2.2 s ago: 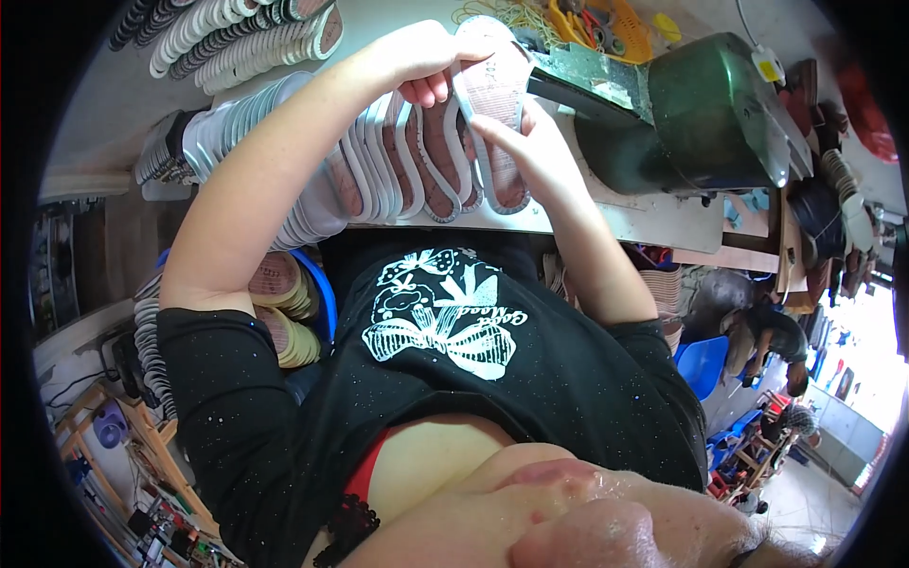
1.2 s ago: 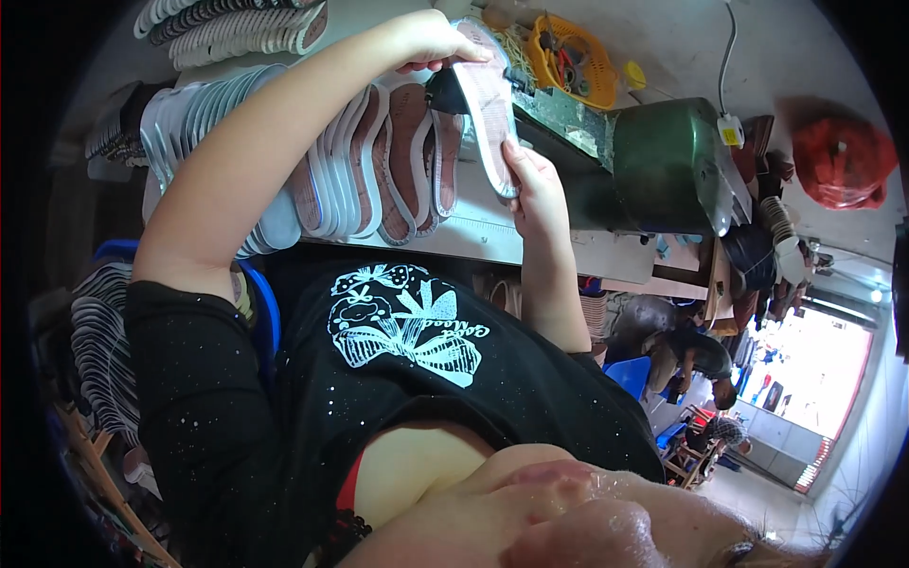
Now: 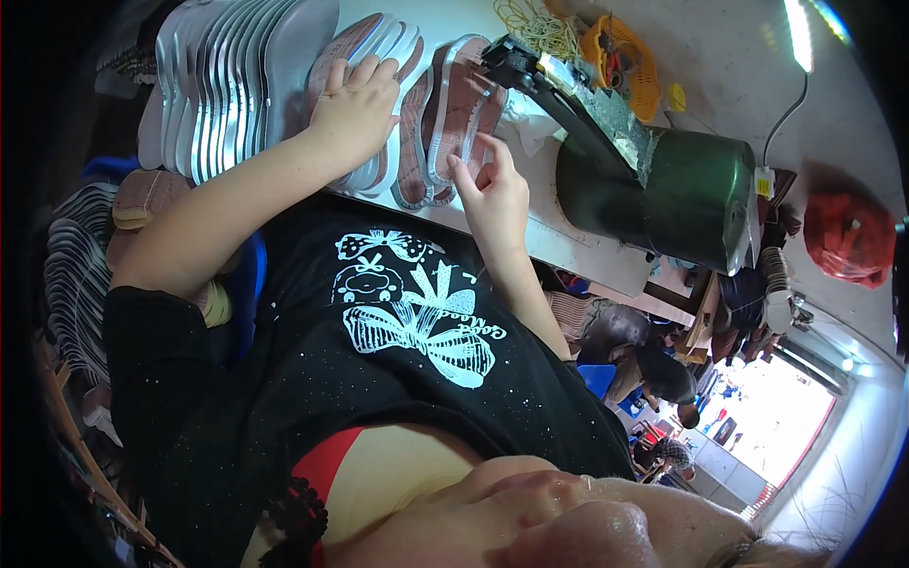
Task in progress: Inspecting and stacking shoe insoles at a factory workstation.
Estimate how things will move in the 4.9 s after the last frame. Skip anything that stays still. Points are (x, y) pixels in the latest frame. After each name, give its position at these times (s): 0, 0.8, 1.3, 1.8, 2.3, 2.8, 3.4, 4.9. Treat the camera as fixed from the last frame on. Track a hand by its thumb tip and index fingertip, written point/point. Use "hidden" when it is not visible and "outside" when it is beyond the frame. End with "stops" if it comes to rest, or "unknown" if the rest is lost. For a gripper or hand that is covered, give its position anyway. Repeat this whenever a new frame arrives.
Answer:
pink insole with silver-white trim: (460, 108) (451, 139) stops
pink insole with silver-white trim: hidden (428, 125) (510, 173) (487, 118) (478, 106) (501, 97) (530, 73) (450, 71)
left hand: (394, 121)/(388, 94) (364, 68)/(369, 60) (527, 94)/(540, 87) (516, 106)/(502, 64) (519, 108)/(490, 53) (517, 32)/(503, 22) (535, 11)/(524, 7) (531, 61)/(496, 51)
right hand: (454, 163)/(475, 147) (481, 174)/(480, 144) (566, 137)/(528, 105) (508, 138)/(501, 150) (488, 147)/(474, 152) (536, 88)/(519, 102) (534, 127)/(504, 127) (568, 79)/(532, 67)

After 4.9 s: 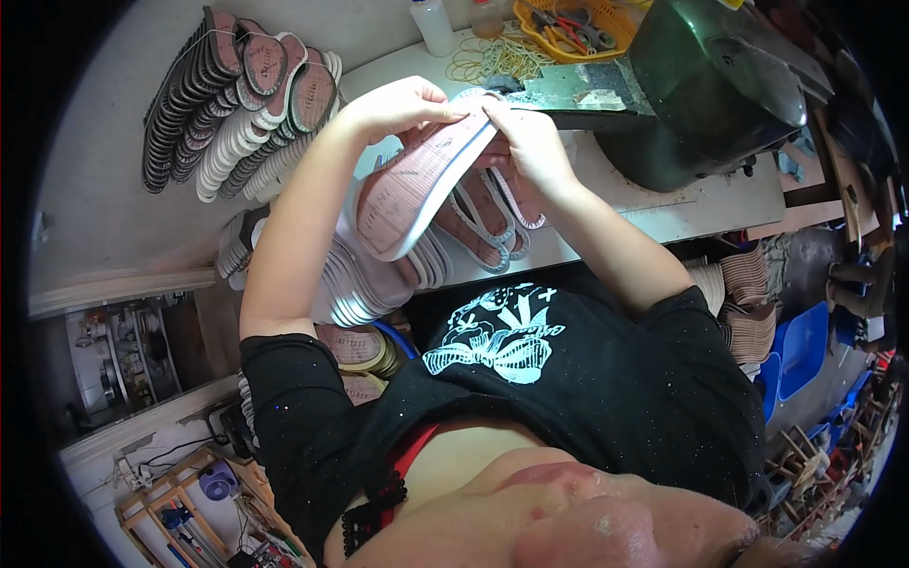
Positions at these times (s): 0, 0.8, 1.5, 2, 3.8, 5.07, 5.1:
pink insole with silver-white trim: (423, 173) (486, 160) (467, 123) (462, 112) (483, 163) (448, 187) (448, 187)
left hand: (466, 115)/(443, 130) (472, 88)/(444, 117) (469, 91)/(465, 93) (466, 93)/(471, 79) (472, 119)/(449, 148) (446, 223)/(437, 222) (447, 223)/(438, 222)
right hand: (493, 103)/(470, 118) (497, 191)/(487, 185) (477, 174)/(468, 184) (482, 120)/(465, 134) (476, 150)/(469, 153) (477, 223)/(488, 214) (479, 224)/(490, 213)

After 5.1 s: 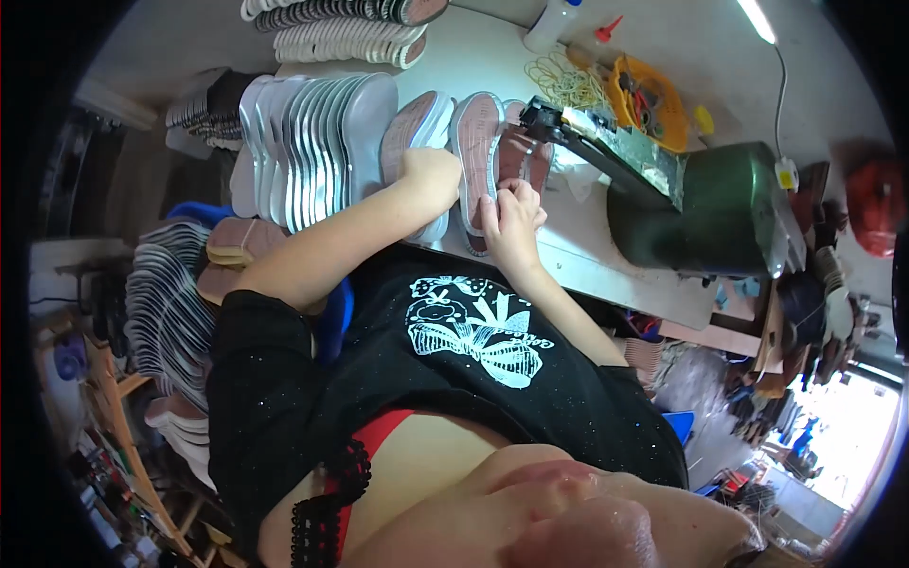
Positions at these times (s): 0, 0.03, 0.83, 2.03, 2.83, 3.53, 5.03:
pink insole with silver-white trim: (477, 159) (477, 158) (496, 167) stops
pink insole with silver-white trim: hidden hidden (455, 201) (535, 161) (538, 154) (561, 124) (492, 113)
left hand: (448, 188)/(438, 183) (448, 189)/(439, 183) (468, 147)/(450, 156) (555, 168)/(536, 132) (543, 107)/(531, 91) (565, 72)/(542, 69) (555, 107)/(523, 102)
right hand: (485, 205)/(496, 203) (486, 206)/(499, 202) (467, 215)/(456, 160) (557, 190)/(553, 189) (552, 154)/(541, 180) (571, 165)/(545, 170) (581, 120)/(552, 119)

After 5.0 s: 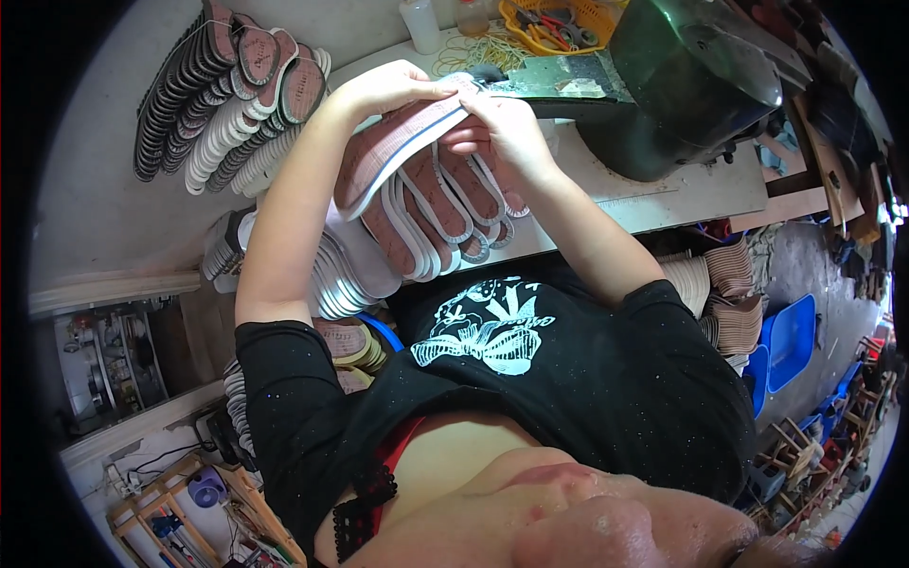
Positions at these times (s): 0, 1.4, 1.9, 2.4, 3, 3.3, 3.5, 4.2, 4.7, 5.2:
pink insole with silver-white trim: (402, 142) (455, 121) (451, 117) (440, 102) (399, 128) (439, 166) (456, 162) (463, 131) (397, 173) (426, 180)
pink insole with silver-white trim: (388, 236) (388, 236) (388, 236) (388, 236) (388, 236) (388, 236) (388, 236) (388, 236) (388, 236) (354, 197)
left hand: (452, 95)/(428, 111) (451, 97)/(451, 90) (450, 96)/(454, 72) (431, 86)/(424, 84) (413, 110)/(404, 114) (448, 126)/(431, 146) (454, 123)/(444, 152) (451, 93)/(428, 120) (361, 132)/(353, 138) (363, 173)/(318, 154)
right hand: (468, 94)/(451, 109) (472, 164)/(462, 163) (459, 138)/(449, 146) (464, 112)/(444, 118) (470, 96)/(446, 114) (471, 102)/(464, 118) (462, 130)/(461, 141) (503, 157)/(494, 178) (448, 202)/(456, 217) (432, 238)/(434, 200)

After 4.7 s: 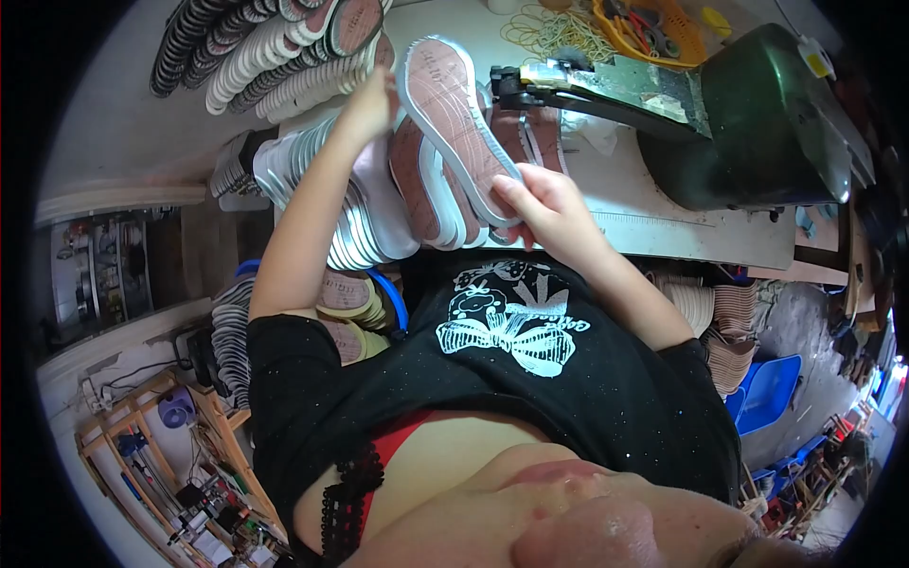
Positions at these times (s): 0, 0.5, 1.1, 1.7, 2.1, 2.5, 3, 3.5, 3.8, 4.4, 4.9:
pink insole with silver-white trim: (457, 131) (486, 146) stops
pink insole with silver-white trim: (412, 182) (407, 141) (534, 167) (506, 117) (517, 149) (517, 124) (539, 101) (541, 68) (535, 66) (499, 67) (498, 64)
left hand: (423, 74)/(410, 77) (416, 118)/(369, 85) (507, 90)/(524, 64) (521, 105)/(481, 58) (542, 119)/(523, 73) (485, 62)/(474, 49) (515, 42)/(512, 39) (521, 16)/(497, 15) (534, 58)/(533, 41) (525, 57)/(510, 59) (526, 54)/(508, 60)
right hand: (504, 177)/(505, 193) (477, 210)/(487, 169) (606, 133)/(541, 94) (545, 144)/(535, 136) (536, 161)/(529, 169) (534, 113)/(533, 128) (575, 118)/(565, 123) (555, 107)/(535, 122) (547, 81)/(525, 90) (557, 74)/(526, 84) (554, 77)/(527, 84)

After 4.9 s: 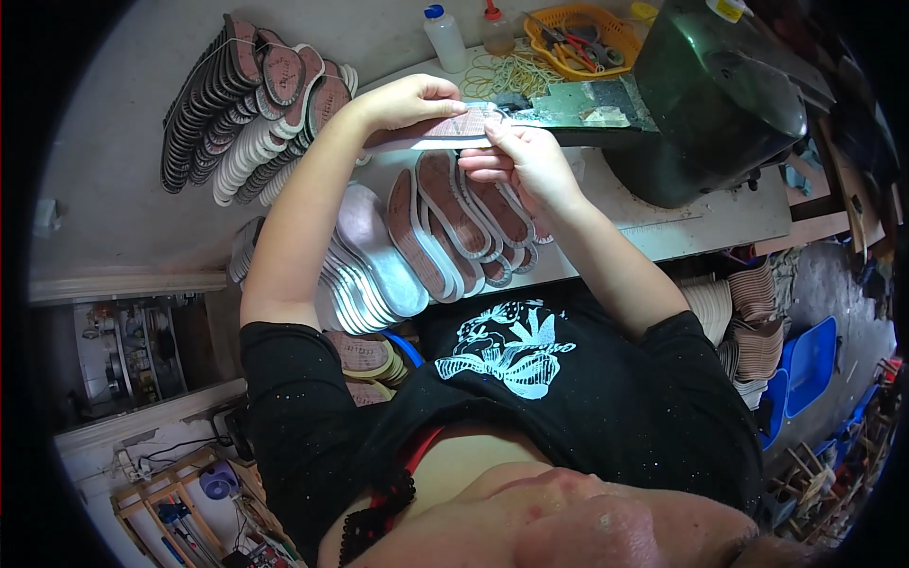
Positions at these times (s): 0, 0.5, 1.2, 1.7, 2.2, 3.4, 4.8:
pink insole with silver-white trim: (440, 129) (434, 188) (491, 170) (473, 140) (471, 123) (485, 192) (444, 164)
left hand: (465, 111)/(454, 120) (470, 128)/(450, 147) (476, 102)/(453, 130) (481, 123)/(482, 117) (471, 102)/(470, 68) (483, 127)/(454, 159) (412, 123)/(442, 121)
right hand: (491, 125)/(473, 139) (496, 122)/(479, 135) (501, 197)/(494, 198) (485, 173)/(476, 175) (478, 148)/(466, 153) (478, 160)/(475, 151) (480, 208)/(478, 219)

